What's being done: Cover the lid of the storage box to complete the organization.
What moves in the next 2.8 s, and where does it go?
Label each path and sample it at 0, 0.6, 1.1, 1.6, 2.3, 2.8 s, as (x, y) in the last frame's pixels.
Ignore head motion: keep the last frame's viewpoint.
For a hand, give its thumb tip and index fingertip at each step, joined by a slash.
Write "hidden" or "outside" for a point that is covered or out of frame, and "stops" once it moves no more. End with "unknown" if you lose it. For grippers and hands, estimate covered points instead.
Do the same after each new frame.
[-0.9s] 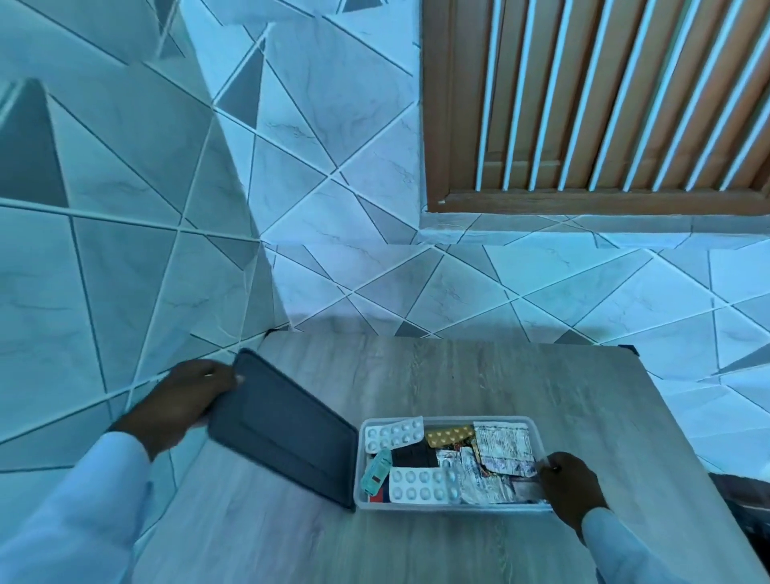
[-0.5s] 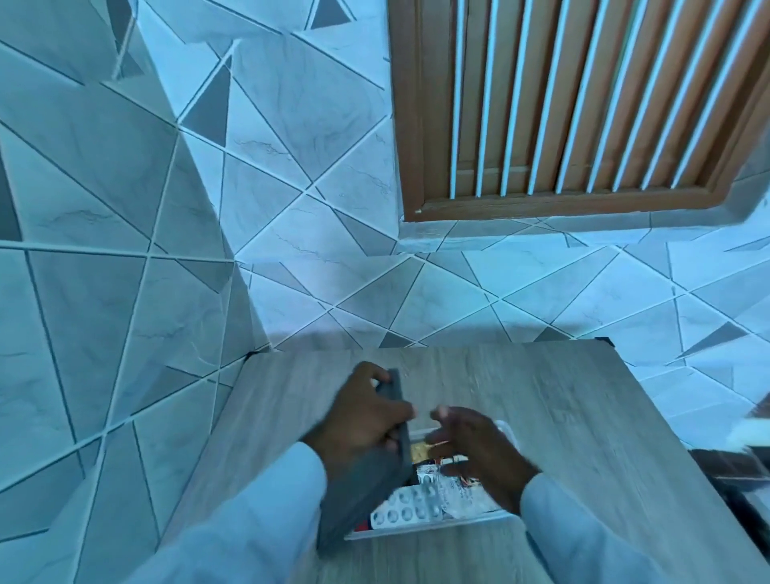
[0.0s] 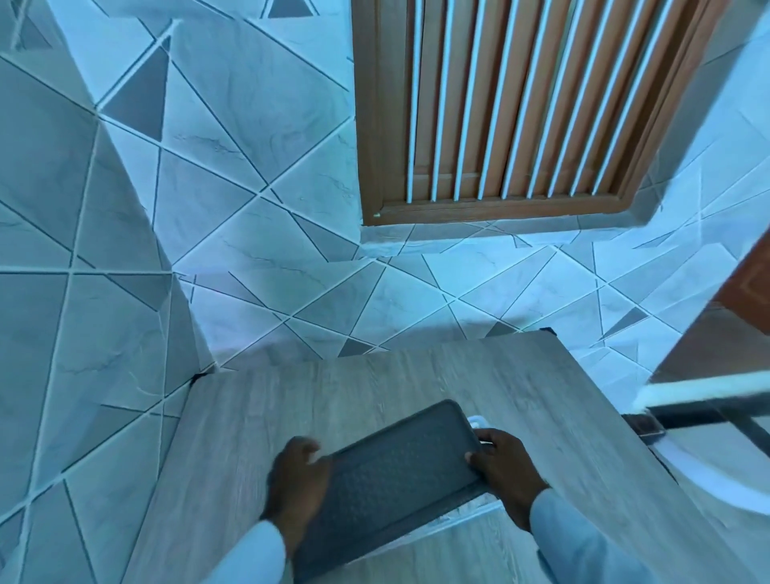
dark gray rectangular lid: (387, 485) (416, 480) (408, 480) (401, 480) (395, 479) (407, 479)
left hand: (330, 458)/(321, 448) (345, 489)/(335, 478) (316, 489)/(307, 457) (317, 482)/(305, 443) (345, 464)/(332, 429) (393, 476)/(387, 440)
right hand: (468, 456)/(462, 440) (507, 454)/(511, 453) (502, 469)/(495, 473) (471, 470)/(483, 438) (430, 467)/(453, 423) (431, 465)/(449, 424)

